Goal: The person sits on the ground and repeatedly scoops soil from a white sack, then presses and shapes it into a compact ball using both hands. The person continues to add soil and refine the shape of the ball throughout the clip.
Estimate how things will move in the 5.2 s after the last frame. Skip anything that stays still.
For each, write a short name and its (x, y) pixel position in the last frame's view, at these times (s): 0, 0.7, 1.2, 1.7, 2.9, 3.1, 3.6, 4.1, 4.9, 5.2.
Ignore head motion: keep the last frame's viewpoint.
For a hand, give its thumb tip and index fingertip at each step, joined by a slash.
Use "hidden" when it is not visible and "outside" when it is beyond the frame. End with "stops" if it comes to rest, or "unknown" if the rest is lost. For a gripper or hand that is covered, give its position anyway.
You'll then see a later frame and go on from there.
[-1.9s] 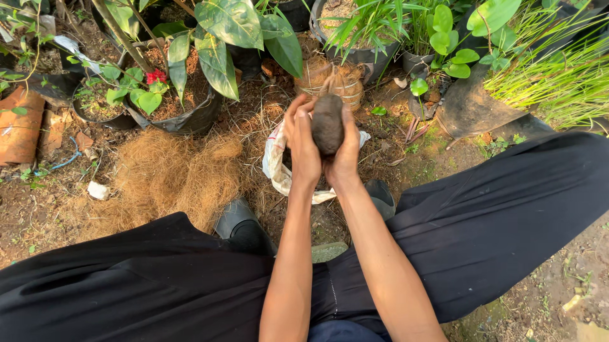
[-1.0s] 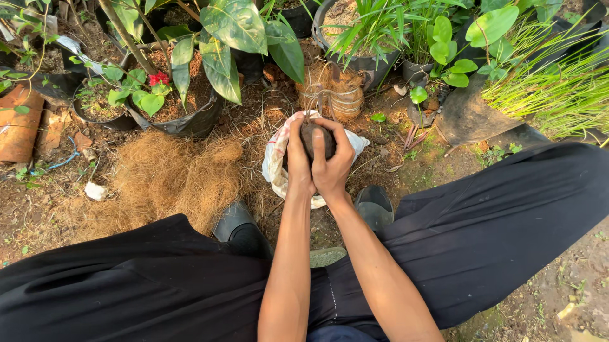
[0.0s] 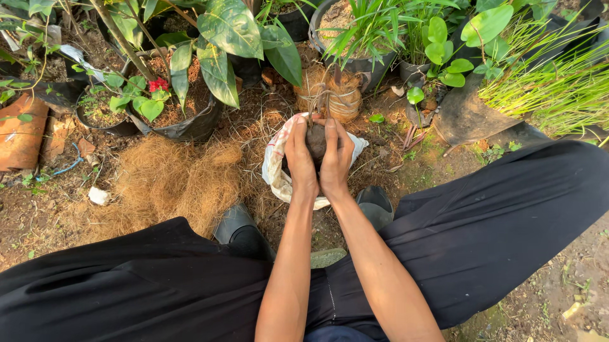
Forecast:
brown soil ball with plant stem: (317, 141) (300, 141) (300, 141) (294, 145) (274, 141) stops
left hand: (299, 123)/(316, 118) (282, 116)/(291, 115) (271, 121)/(284, 113) (268, 124)/(286, 126) (247, 134)/(263, 125) (248, 134)/(262, 126) (248, 133)/(262, 125) (253, 129)/(265, 125) (257, 130)/(267, 124) (252, 132)/(257, 129)
right hand: (330, 124)/(314, 122) (334, 125)/(308, 115) (329, 122)/(303, 116) (323, 122)/(299, 120) (294, 139)/(292, 133) (294, 139)/(296, 134) (298, 138)/(300, 135) (309, 128)/(309, 128) (314, 128)/(313, 118) (290, 147)/(293, 141)

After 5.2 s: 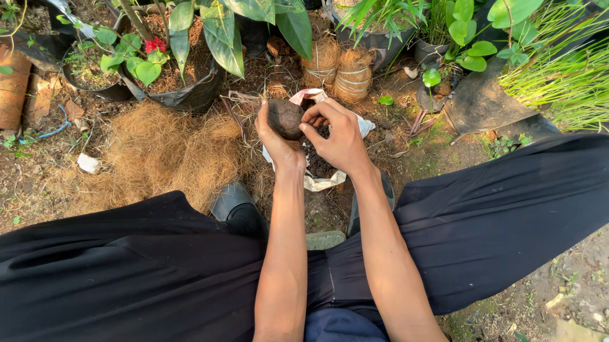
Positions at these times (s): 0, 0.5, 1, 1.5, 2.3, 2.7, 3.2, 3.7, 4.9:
right hand: (303, 126)/(307, 120) (346, 94)/(349, 90) (304, 123)/(311, 119) (307, 122)/(312, 117) (310, 123)/(309, 118) (307, 126)/(309, 119) (310, 125)/(314, 119) (309, 126)/(313, 122) (341, 93)/(354, 74)

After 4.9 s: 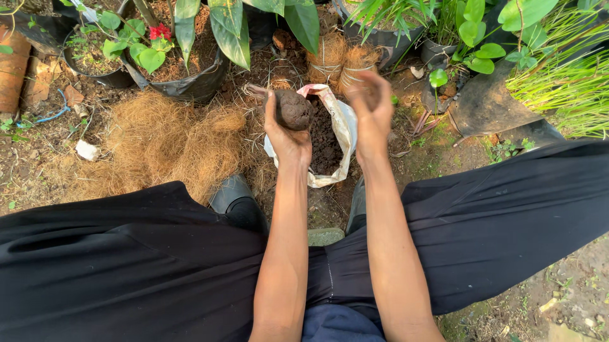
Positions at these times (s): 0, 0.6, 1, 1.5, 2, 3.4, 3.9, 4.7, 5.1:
brown soil ball with plant stem: (292, 110) (300, 109) (301, 108) (300, 108) (300, 107) (321, 126) stops
left hand: (270, 94)/(275, 88) (278, 92)/(291, 87) (277, 91)/(290, 88) (280, 90)/(291, 89) (280, 93)/(283, 91) (315, 93)/(316, 89) (289, 88)/(310, 92) stops
right hand: (349, 89)/(363, 70) (303, 125)/(317, 84) (312, 119)/(313, 83) (308, 116)/(310, 85) (305, 114)/(307, 87) (357, 95)/(327, 81) (343, 97)/(326, 87) (331, 103)/(327, 105) (351, 93)/(345, 91)

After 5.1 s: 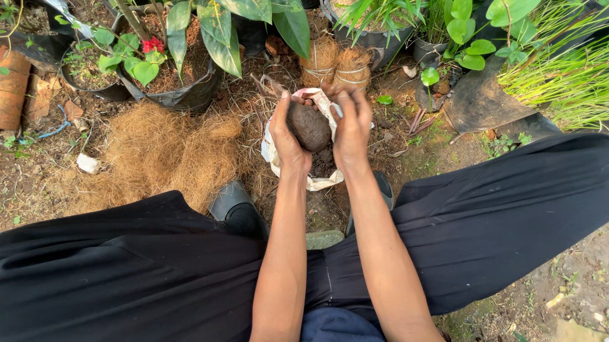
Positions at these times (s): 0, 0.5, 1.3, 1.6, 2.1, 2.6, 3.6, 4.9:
brown soil ball with plant stem: (309, 126) (313, 116) (306, 129) (316, 119) (313, 122) (316, 122) (303, 120) (298, 118)
left hand: (283, 94)/(298, 99) (284, 97)/(303, 93) (266, 92)/(289, 107) (291, 94)/(307, 88) (318, 108)/(308, 95) (301, 96)/(307, 92) (264, 95)/(288, 97) (271, 93)/(291, 103)
right hand: (341, 95)/(335, 93) (340, 93)/(328, 84) (336, 95)/(305, 94) (347, 92)/(324, 84) (339, 94)/(315, 91) (336, 96)/(318, 90) (301, 116)/(295, 102) (304, 109)/(309, 107)

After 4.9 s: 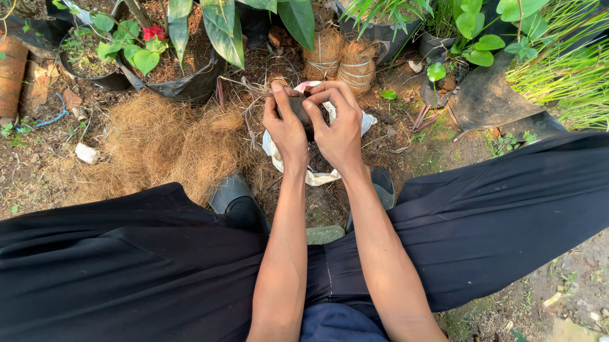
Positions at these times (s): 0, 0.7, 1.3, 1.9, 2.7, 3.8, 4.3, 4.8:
brown soil ball with plant stem: (302, 113) (307, 115) (313, 121) (310, 119) (313, 121) (318, 126) (314, 115) (313, 119)
left hand: (275, 87)/(295, 98) (283, 88)/(301, 97) (268, 93)/(301, 97) (265, 92)/(298, 96) (270, 91)/(304, 98) (280, 91)/(311, 101) (310, 94)/(301, 87) (295, 92)/(295, 91)
right hand: (308, 104)/(313, 102) (313, 100)/(320, 103) (410, 85)/(419, 75) (311, 117)/(311, 108) (334, 97)/(331, 85) (387, 77)/(396, 69) (355, 88)/(352, 71) (351, 87)/(323, 74)

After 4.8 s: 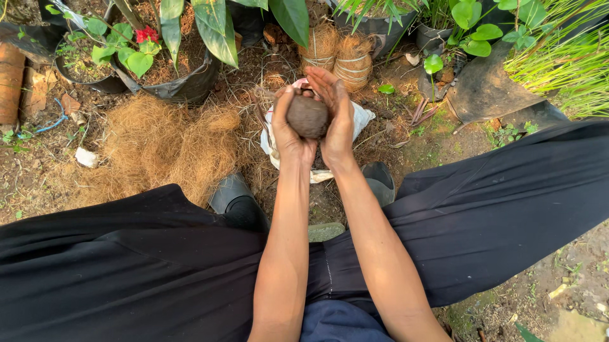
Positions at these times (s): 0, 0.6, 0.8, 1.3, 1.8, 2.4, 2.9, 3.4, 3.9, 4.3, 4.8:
brown soil ball with plant stem: (307, 116) (286, 113) (286, 113) (284, 113) (292, 116) (293, 115) (294, 115) (295, 115) (292, 113) (293, 114) (285, 115)
left hand: (289, 89)/(289, 88) (255, 87)/(269, 91) (252, 88)/(265, 90) (248, 89)/(260, 92) (261, 87)/(274, 89) (264, 85)/(278, 89) (266, 85)/(277, 90) (265, 86)/(276, 89) (264, 85)/(274, 87) (264, 86)/(274, 88) (251, 89)/(266, 94)
right hand: (345, 83)/(316, 70) (316, 110)/(312, 99) (315, 107)/(314, 102) (389, 79)/(427, 57) (315, 105)/(316, 100) (315, 106)/(317, 101) (338, 85)/(337, 91) (332, 94)/(334, 81) (311, 105)/(318, 101) (318, 97)/(320, 93) (307, 116)/(306, 105)

